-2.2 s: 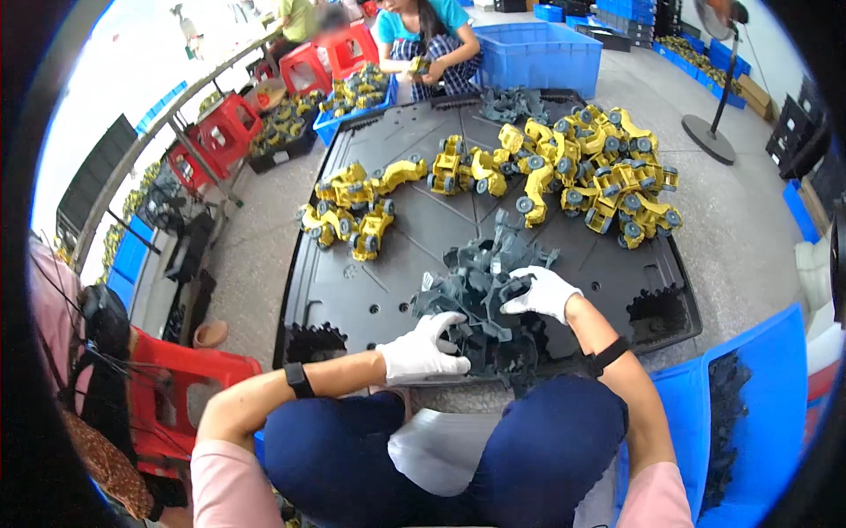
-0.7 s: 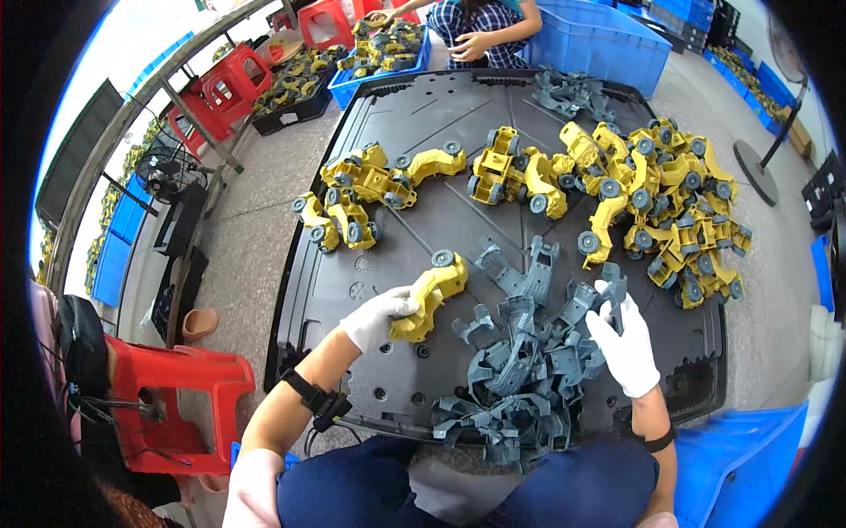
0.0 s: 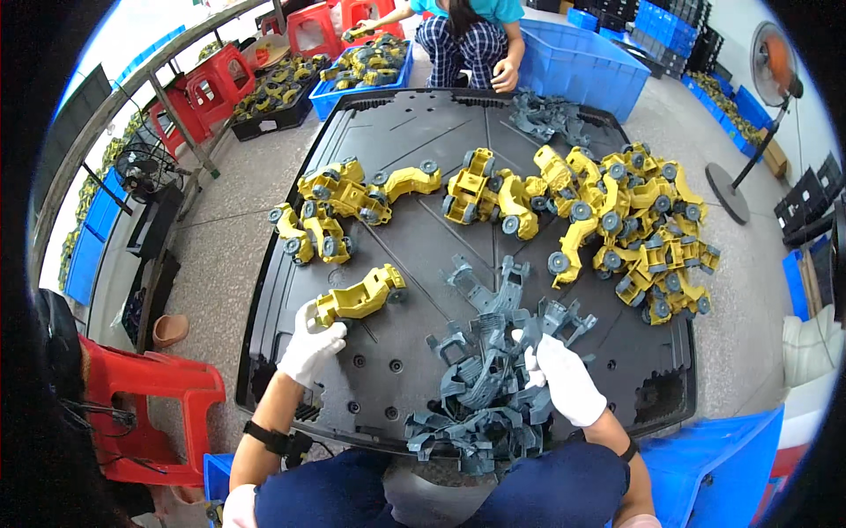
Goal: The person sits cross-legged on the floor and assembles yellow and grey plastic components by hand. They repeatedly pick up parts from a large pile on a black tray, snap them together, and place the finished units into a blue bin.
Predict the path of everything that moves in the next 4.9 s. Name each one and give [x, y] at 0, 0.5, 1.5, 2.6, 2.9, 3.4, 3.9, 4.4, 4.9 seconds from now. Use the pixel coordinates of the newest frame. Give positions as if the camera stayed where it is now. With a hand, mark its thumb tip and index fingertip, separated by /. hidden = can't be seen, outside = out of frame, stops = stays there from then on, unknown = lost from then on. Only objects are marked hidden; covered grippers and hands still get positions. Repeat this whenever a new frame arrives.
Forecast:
yellow toy truck chassis: [357, 297] [374, 292] [414, 347] [424, 372] [427, 382] [447, 406] [467, 389] [421, 395] outside
grey plastic truck cover: [531, 335] [549, 320] [564, 320] [487, 380] [493, 383] [507, 400] [502, 363] [460, 350] outside
left hand: [339, 326]/[323, 300] [372, 313]/[348, 296] [365, 344]/[374, 302] [446, 393]/[449, 339] [454, 404]/[462, 331] [467, 433]/[482, 348] [474, 371]/[476, 312] [413, 335]/[428, 293] [220, 507]/[205, 493]
right hand: [534, 352]/[522, 340] [528, 345]/[537, 322] [547, 352]/[509, 339] [474, 408]/[481, 338] [478, 419]/[487, 344] [485, 436]/[496, 352] [482, 376]/[507, 303] [498, 335]/[483, 303] [489, 424]/[476, 419]

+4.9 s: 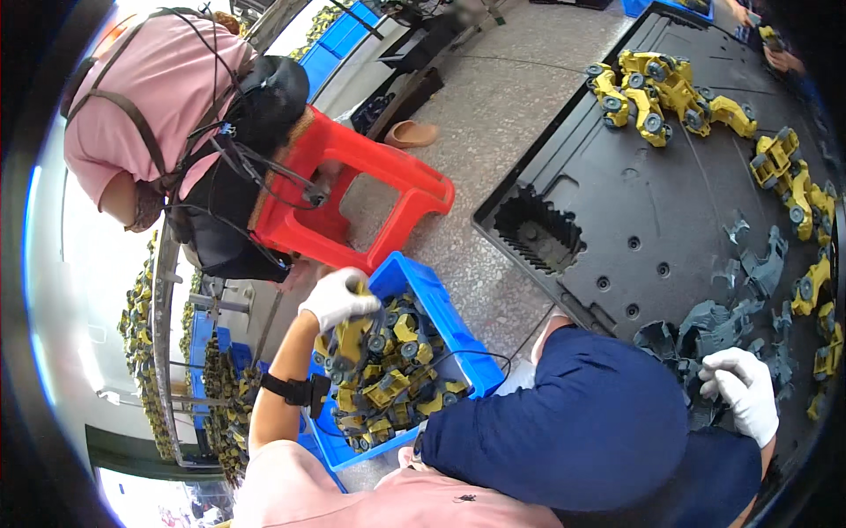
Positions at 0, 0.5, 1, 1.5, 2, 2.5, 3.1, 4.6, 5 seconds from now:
yellow toy truck chassis: [646, 110] [646, 110] [648, 119] [653, 211] [651, 237] [654, 233] [640, 273] [724, 279] [724, 279]
grey plastic truck cover: [766, 243] [766, 243] [766, 243] [766, 243] [765, 226] [778, 277] [775, 294] [779, 302] [778, 312]
left hand: [380, 307]/[371, 287] [519, 259]/[512, 246] [642, 127]/[648, 119] [660, 211]/[657, 192] [643, 224]/[637, 211] [645, 254]/[667, 257] [652, 277]/[654, 235] [723, 296]/[733, 243] [719, 301]/[732, 245]
right hand: [714, 377]/[707, 365] [715, 375]/[705, 365] [712, 368]/[708, 353] [758, 272]/[759, 262] [748, 245]/[753, 228] [763, 274]/[760, 253] [766, 318]/[774, 274] [715, 334]/[753, 276] [715, 338]/[751, 282]

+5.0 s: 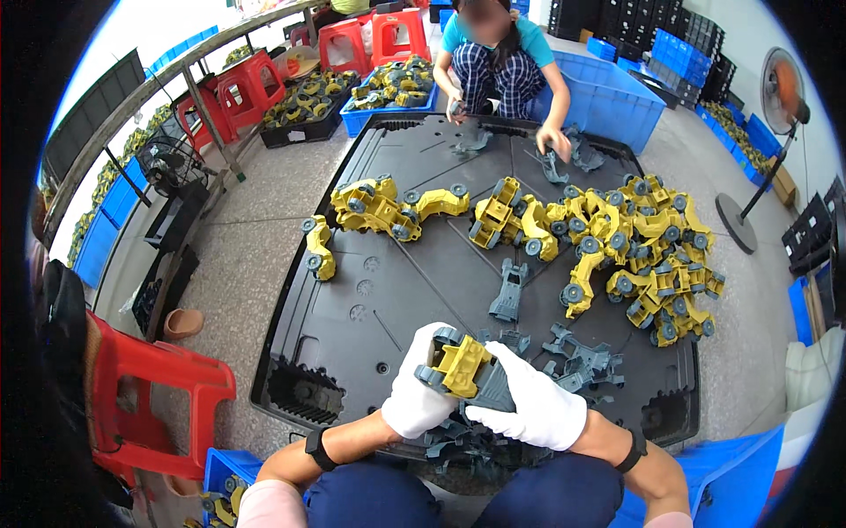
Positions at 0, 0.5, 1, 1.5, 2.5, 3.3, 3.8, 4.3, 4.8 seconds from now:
yellow toy truck chassis: [459, 366] [459, 365] [476, 358] [234, 431] hidden hidden hidden hidden hidden
yellow toy truck chassis: [580, 279] [580, 279] [580, 279] [580, 279] [435, 356] [439, 372] [462, 363] [471, 371] [473, 370]
grey plastic truck cover: [493, 387] [496, 381] [514, 348] [247, 442] hidden hidden hidden hidden hidden
grey plastic truck cover: [509, 289] [509, 289] [509, 289] [509, 289] [509, 289] [506, 310] [506, 370] [504, 387] [504, 387]
left hand: [470, 379]/[453, 336] [485, 402]/[461, 342] [487, 389]/[498, 347] [233, 431]/[236, 417] [461, 379]/[469, 310] [446, 383]/[456, 342] [477, 396]/[469, 336] [485, 387]/[466, 335] [494, 408]/[476, 342]
right hand: [470, 417]/[491, 349] [468, 415]/[492, 338] [492, 352]/[499, 306] [596, 309]/[593, 293] [464, 349]/[451, 350] [500, 337]/[510, 298] [489, 400]/[509, 362] [483, 416]/[504, 360] [483, 418]/[506, 380]

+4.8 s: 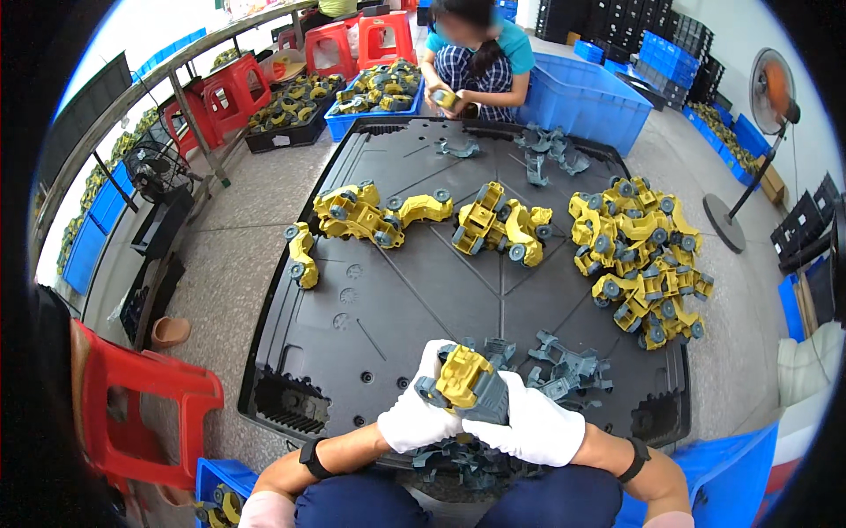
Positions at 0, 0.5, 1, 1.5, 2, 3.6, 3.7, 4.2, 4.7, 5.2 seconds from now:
yellow toy truck chassis: [460, 378] [455, 384] [471, 361] hidden hidden hidden hidden hidden hidden hidden
yellow toy truck chassis: hidden [677, 281] [677, 281] [677, 281] [682, 280] [523, 328] [495, 332] [451, 336] [466, 353] [471, 357]
grey plastic truck cover: [490, 397] [490, 398] [504, 348] hidden hidden hidden hidden hidden hidden hidden
grey plastic truck cover: hidden hidden hidden [562, 356] [562, 356] [562, 356] [562, 356] [562, 356] [557, 322] [529, 334]
left hand: [480, 417]/[461, 352] [472, 439]/[452, 348] [470, 363]/[477, 325] [217, 439]/[222, 437] [218, 491]/[213, 489] [443, 342]/[506, 322] [489, 367]/[485, 315] [441, 327]/[449, 295] [468, 351]/[479, 324] [489, 366]/[489, 337]
right hand: [469, 429]/[492, 389] [465, 432]/[485, 366] [493, 365]/[510, 314] [626, 325]/[637, 305] [655, 291]/[655, 264] [556, 338]/[556, 315] [508, 371]/[505, 351] [579, 347]/[582, 337] [550, 325]/[553, 316] [544, 345]/[583, 311]

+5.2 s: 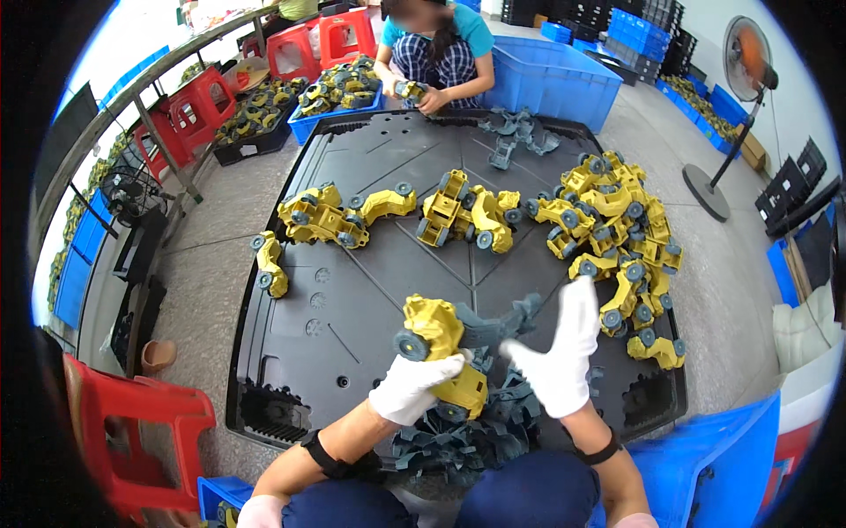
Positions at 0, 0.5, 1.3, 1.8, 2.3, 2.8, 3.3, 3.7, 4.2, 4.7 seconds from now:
yellow toy truck chassis: [440, 354] [454, 354] [462, 363] [472, 374] [446, 352] hidden hidden hidden hidden hidden
yellow toy truck chassis: [657, 348] [657, 348] [657, 348] [657, 348] [657, 348] [657, 348] [648, 341] [595, 343] [439, 323] [387, 350]
grey plastic truck cover: [502, 325] [507, 361] [509, 382] [509, 389] [470, 331] hidden hidden hidden hidden hidden
left hand: [460, 362]/[459, 331] [465, 395]/[463, 328] [473, 388]/[470, 344] [481, 402]/[496, 363] [474, 400]/[485, 339] [234, 454]/[242, 456] [244, 470]/[250, 476] [260, 453]/[255, 444] [421, 349]/[435, 297] [361, 344]/[387, 311]
right hand: [521, 334]/[558, 296] [484, 392]/[515, 326] [488, 410]/[506, 347] [487, 421]/[513, 338] [472, 339]/[469, 292] [666, 345]/[671, 319] [656, 348]/[656, 340] [584, 346]/[584, 323] [477, 377]/[455, 368] [488, 400]/[474, 372]

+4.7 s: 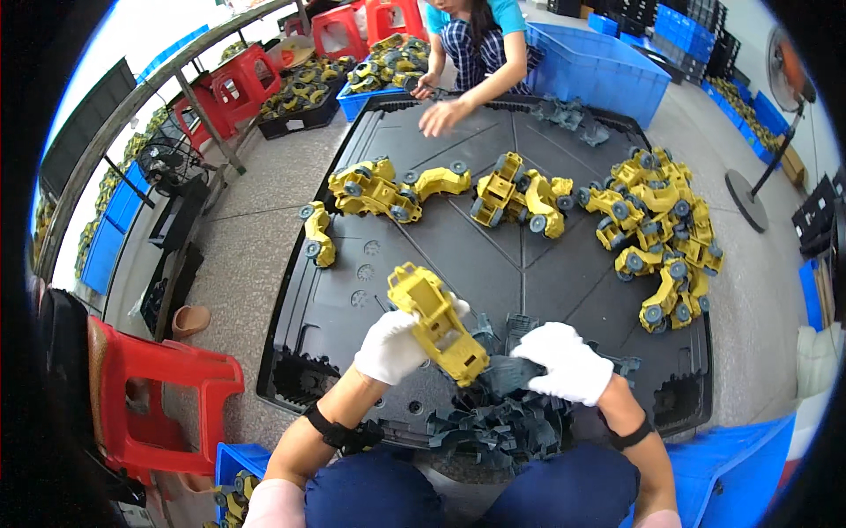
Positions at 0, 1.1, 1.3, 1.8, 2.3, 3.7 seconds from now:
yellow toy truck chassis: [438, 323] [489, 349] [489, 369] [488, 367] [476, 365] [466, 333]
grey plastic truck cover: [510, 375] [535, 369] [537, 386] [539, 385] [525, 385] [504, 327]
left hand: [412, 317]/[439, 285] [495, 388]/[489, 314] [491, 417]/[497, 329] [492, 405]/[490, 325] [469, 399]/[485, 333] [476, 371]/[475, 289]
right hand: [527, 383]/[517, 353] [521, 399]/[542, 334] [518, 416]/[537, 344] [516, 414]/[542, 343] [512, 418]/[527, 347] [494, 357]/[509, 286]

